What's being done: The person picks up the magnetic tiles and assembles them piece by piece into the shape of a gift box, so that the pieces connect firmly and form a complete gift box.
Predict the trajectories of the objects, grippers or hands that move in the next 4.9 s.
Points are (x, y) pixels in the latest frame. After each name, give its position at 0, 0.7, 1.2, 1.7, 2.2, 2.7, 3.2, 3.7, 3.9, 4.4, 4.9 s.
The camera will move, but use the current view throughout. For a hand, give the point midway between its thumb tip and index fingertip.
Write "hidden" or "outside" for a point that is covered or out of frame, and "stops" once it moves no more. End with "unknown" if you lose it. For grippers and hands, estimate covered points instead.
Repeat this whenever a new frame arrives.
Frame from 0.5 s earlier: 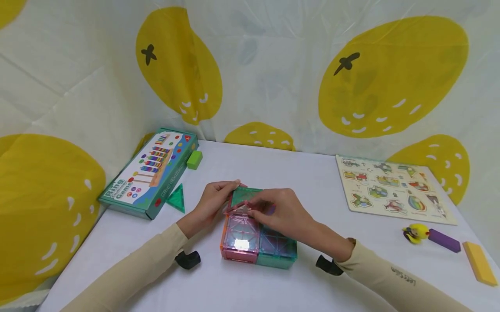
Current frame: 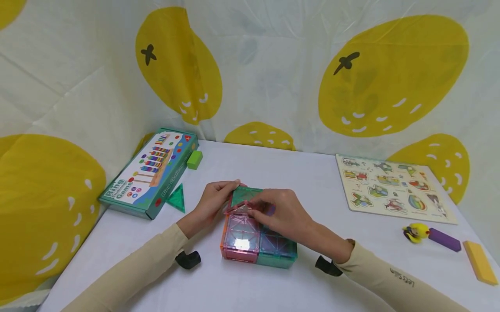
pink triangular magnetic tile: (239, 209) (241, 208) (255, 203) (272, 212) stops
green triangular magnetic tile: (177, 199) (177, 199) (177, 199) (177, 199) (177, 199) (181, 198) (184, 197) (188, 196) (190, 197) (200, 201) (223, 200)
left hand: (246, 185) (246, 185) (246, 184) (246, 184) (245, 184) (197, 188) (192, 195) (190, 199) (190, 202) (201, 198) (226, 198)
right hand: (253, 212) (253, 211) (268, 206) (287, 216) (288, 216) stops

